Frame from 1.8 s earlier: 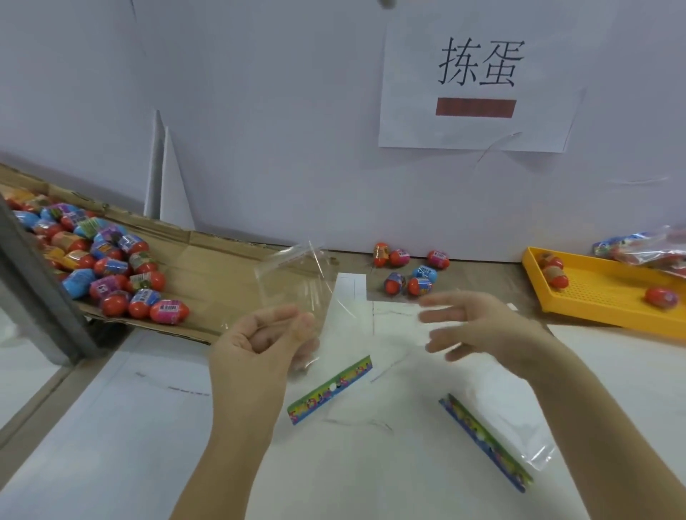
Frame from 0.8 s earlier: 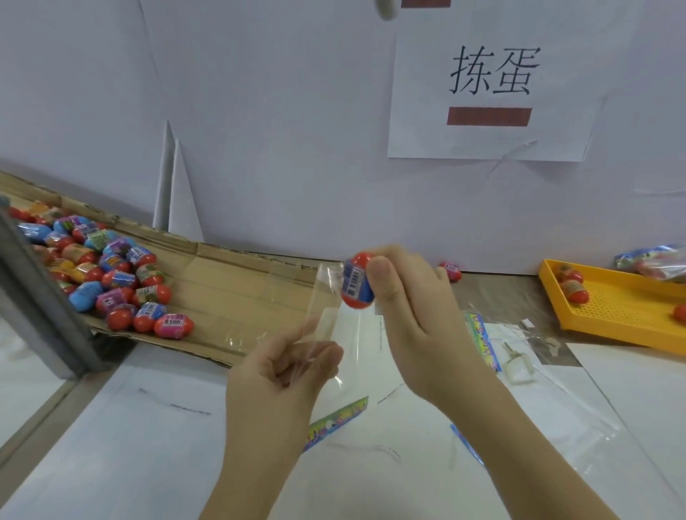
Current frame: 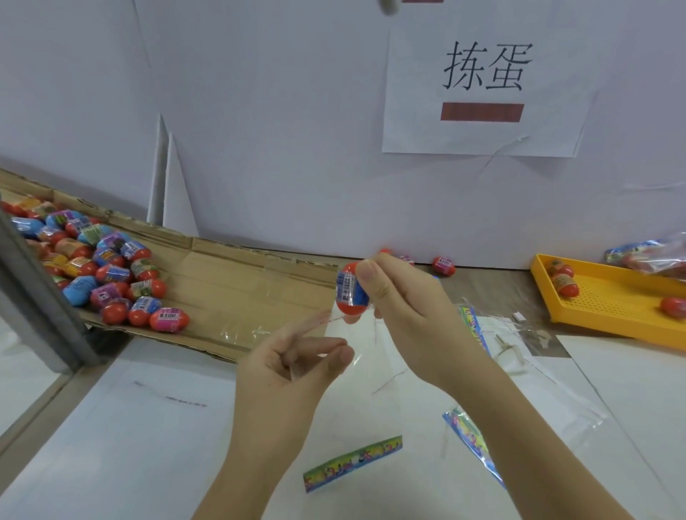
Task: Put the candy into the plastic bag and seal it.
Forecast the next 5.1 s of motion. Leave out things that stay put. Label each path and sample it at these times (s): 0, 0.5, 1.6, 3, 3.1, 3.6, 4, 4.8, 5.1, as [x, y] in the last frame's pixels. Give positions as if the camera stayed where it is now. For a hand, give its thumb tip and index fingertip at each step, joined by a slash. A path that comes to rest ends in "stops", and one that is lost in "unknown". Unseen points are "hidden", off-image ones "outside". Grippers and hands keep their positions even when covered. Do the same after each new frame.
clear plastic bag with colorful header: [356, 395] [337, 405] [329, 373] [349, 325] [350, 325] [354, 323] [343, 323] [320, 337] [329, 339]
red candy egg with blue label: [352, 288] [319, 319] [328, 395] [327, 354] [335, 357] [333, 352] [324, 349] [326, 376] [320, 367]
red candy egg with blue and orange label: [420, 297] [420, 297] [420, 297] [389, 249] [386, 257] [353, 316] [343, 323] [347, 349] [353, 354]
blue candy egg: [424, 290] [424, 290] [424, 290] [424, 290] [424, 290] [424, 290] [422, 291] [420, 291] [439, 271]
left hand: [354, 356]/[337, 312] [346, 350]/[317, 299] [312, 332]/[265, 275] [359, 361]/[351, 324] [368, 374]/[352, 319] [359, 374]/[349, 313] [351, 363]/[322, 290] [346, 358]/[340, 328] [357, 371]/[333, 314]
right hand: [360, 253]/[353, 299] [315, 293]/[310, 302] [298, 387]/[295, 312] [372, 259]/[384, 215] [362, 276]/[370, 242] [385, 252]/[397, 203] [333, 306]/[333, 308] [424, 297]/[412, 266] [429, 272]/[427, 256]

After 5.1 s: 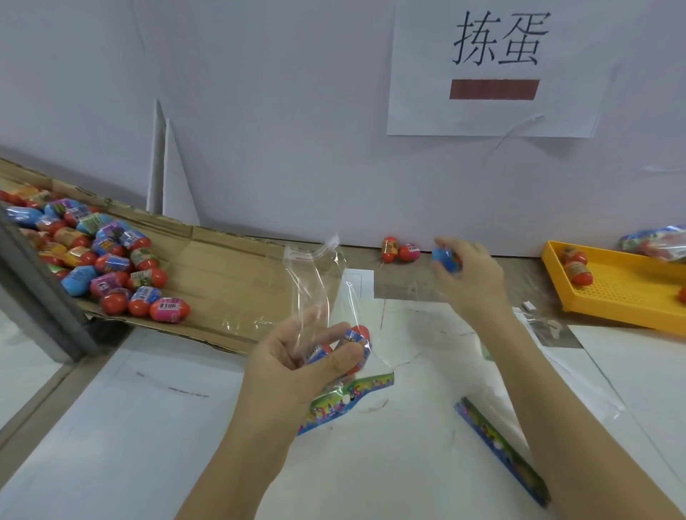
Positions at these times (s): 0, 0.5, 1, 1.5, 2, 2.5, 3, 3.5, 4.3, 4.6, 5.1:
clear plastic bag with colorful header: [330, 330] [345, 328] [335, 335] [315, 315] [322, 316] [337, 326] [338, 331] [345, 329] [335, 315] [341, 317] [346, 315]
red candy egg with blue label: [322, 359] [321, 365] [327, 379] [313, 367] [317, 371] hidden hidden hidden hidden hidden hidden
red candy egg with blue and orange label: [356, 345] [364, 360] [356, 359] [345, 350] [349, 355] [360, 367] [364, 372] [364, 368] [355, 351] [361, 358] [366, 361]
blue candy egg: [446, 259] [344, 271] [303, 340] [287, 329] [295, 333] [315, 341] [326, 344] [325, 340] [325, 326] [334, 337] [326, 348]
red candy egg with pink label: [408, 252] [408, 252] [406, 252] [406, 252] [363, 223] [339, 294] [366, 257] [356, 261] [343, 285] [351, 291] [355, 313]
left hand: [359, 364]/[335, 304] [370, 361]/[346, 300] [342, 329]/[344, 305] [320, 322]/[330, 303] [339, 333]/[330, 298] [371, 340]/[357, 311] [365, 358]/[348, 303] [354, 346]/[343, 293] [356, 329]/[340, 289] [346, 336]/[346, 291] [369, 348]/[333, 276]
right hand: [436, 260]/[434, 243] [335, 269]/[344, 251] [316, 287]/[323, 333] [408, 261]/[409, 246] [376, 224]/[377, 188] [339, 291]/[328, 273] [383, 242]/[376, 229] [359, 251]/[350, 232] [340, 295]/[320, 285] [342, 292]/[331, 312] [342, 286]/[347, 288]

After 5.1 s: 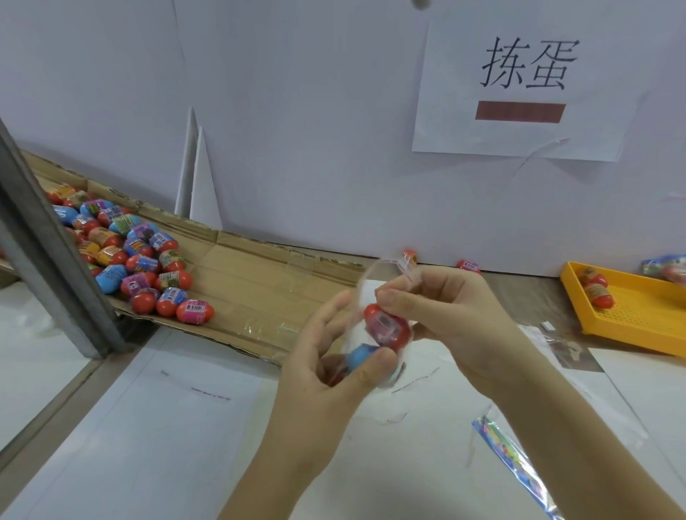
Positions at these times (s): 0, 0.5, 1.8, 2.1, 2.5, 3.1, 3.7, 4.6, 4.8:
clear plastic bag with colorful header: [377, 327] [341, 327] [363, 343] [367, 346] [343, 349] [343, 359] [352, 369] [341, 343] [343, 346]
red candy egg with blue label: hidden [347, 384] hidden hidden [336, 396] [335, 399] [337, 406] [335, 390] [335, 389]
red candy egg with blue and orange label: [392, 373] [369, 361] hidden [387, 393] [376, 373] [371, 380] [370, 386] [373, 364] [372, 365]
blue candy egg: [361, 359] [331, 351] [355, 369] [342, 373] [340, 359] [343, 362] [342, 371] [341, 357] [341, 357]
red candy egg with pink label: [387, 326] [339, 317] [387, 355] [385, 348] [358, 330] [363, 329] [364, 344] [354, 323] [359, 333]
red candy egg with orange label: [408, 258] [408, 258] [351, 334] [349, 343] [323, 314] [331, 310] [338, 291] [434, 322] [454, 328]
left hand: [402, 362]/[364, 288] [370, 353]/[351, 299] [428, 387]/[386, 314] [408, 372]/[379, 319] [334, 322]/[356, 319] [330, 317]/[350, 319] [336, 326]/[344, 319] [314, 315]/[342, 304] [331, 320]/[348, 306]
right hand: [375, 298]/[380, 301] [413, 239]/[409, 227] [345, 312]/[351, 313] [365, 281]/[348, 289] [378, 295]/[354, 278] [327, 339]/[332, 319] [339, 310]/[342, 322] [334, 333]/[340, 318] [338, 331]/[351, 322]

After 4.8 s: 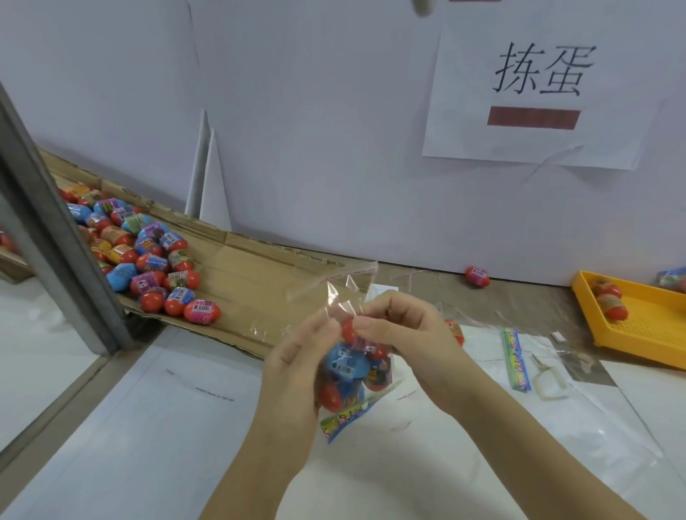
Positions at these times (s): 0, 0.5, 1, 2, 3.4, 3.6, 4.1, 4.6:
clear plastic bag with colorful header: [348, 352] [369, 397] [367, 406] [351, 361] [370, 387] [416, 434] [463, 453] [452, 437]
red candy egg with blue label: [339, 395] [354, 432] hidden hidden [357, 419] [393, 462] [440, 472] [429, 454]
red candy egg with blue and orange label: [377, 372] [382, 418] [375, 424] hidden [398, 395] [443, 448] [490, 468] [478, 452]
blue candy egg: [346, 362] [360, 403] [366, 418] hidden [355, 381] [402, 423] [449, 432] [438, 415]
red candy egg with pink label: [364, 339] [378, 379] hidden hidden [385, 356] [435, 391] [477, 412] [471, 400]
left hand: [337, 325]/[354, 311] [365, 340]/[383, 329] [360, 356]/[364, 377] [369, 368]/[358, 340] [376, 352]/[366, 335] [437, 391]/[431, 346] [449, 398]/[456, 378] [422, 381]/[436, 373]
right hand: [343, 336]/[356, 327] [360, 312]/[359, 300] [346, 325]/[339, 328] [353, 314]/[350, 320] [528, 339]/[509, 310] [470, 389]/[465, 347] [494, 406]/[471, 376] [501, 384]/[475, 376]

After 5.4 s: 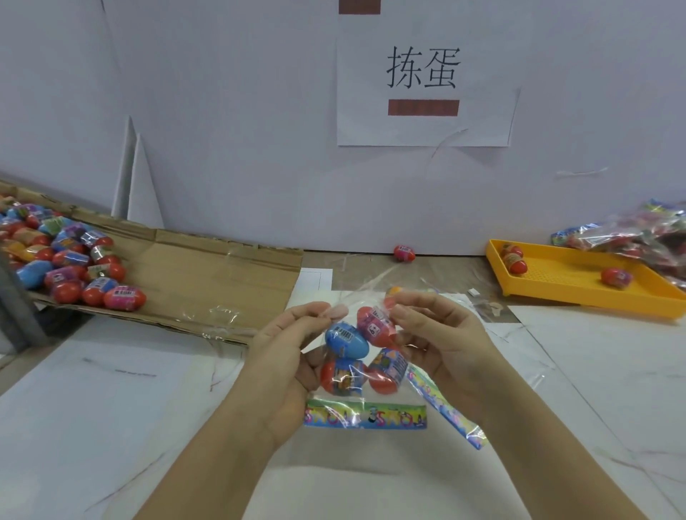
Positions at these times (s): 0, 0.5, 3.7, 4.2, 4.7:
clear plastic bag with colorful header: hidden hidden [340, 344] [368, 390] [374, 293]
left hand: [335, 323]/[333, 310] [331, 318]/[338, 325] [332, 312]/[353, 297] [384, 348]/[385, 347] [402, 367]/[405, 342]
right hand: [395, 318]/[385, 300] [413, 318]/[410, 312] [365, 340]/[389, 270] [392, 337]/[402, 286] [344, 342]/[354, 296]

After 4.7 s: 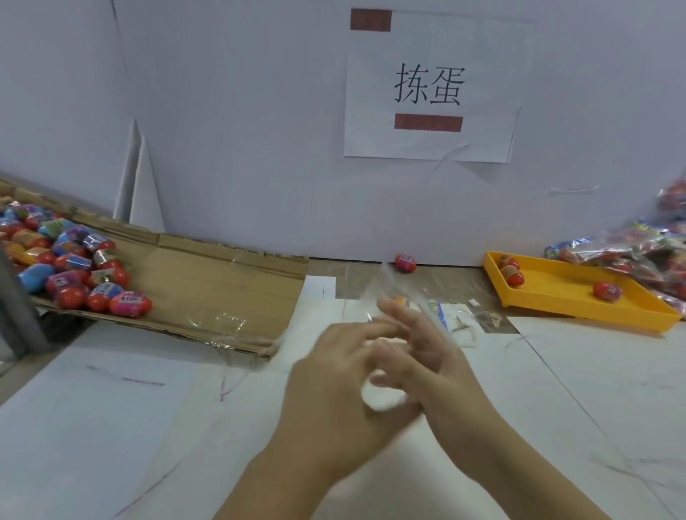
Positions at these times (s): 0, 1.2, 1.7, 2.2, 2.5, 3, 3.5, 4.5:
red candy egg with orange label: [399, 302] [408, 248] [362, 318] [409, 281] [399, 272] [386, 286] [378, 299] [339, 322]
clear plastic bag with colorful header: [391, 306] [364, 378] [334, 343] [395, 371] [399, 371] [363, 360] [356, 371] [358, 355]
left hand: [419, 379]/[421, 354] [367, 345]/[353, 333] [342, 318]/[339, 308] [353, 321]/[357, 285] [380, 355]/[369, 358] [386, 362]/[376, 304] [384, 346]/[364, 283] [357, 316]/[340, 276]
right hand: [367, 354]/[370, 308] [424, 228]/[395, 245] [349, 293]/[340, 305] [411, 237]/[379, 290] [398, 241]/[378, 277] [387, 265]/[367, 290] [374, 280]/[354, 295] [357, 269]/[339, 241]

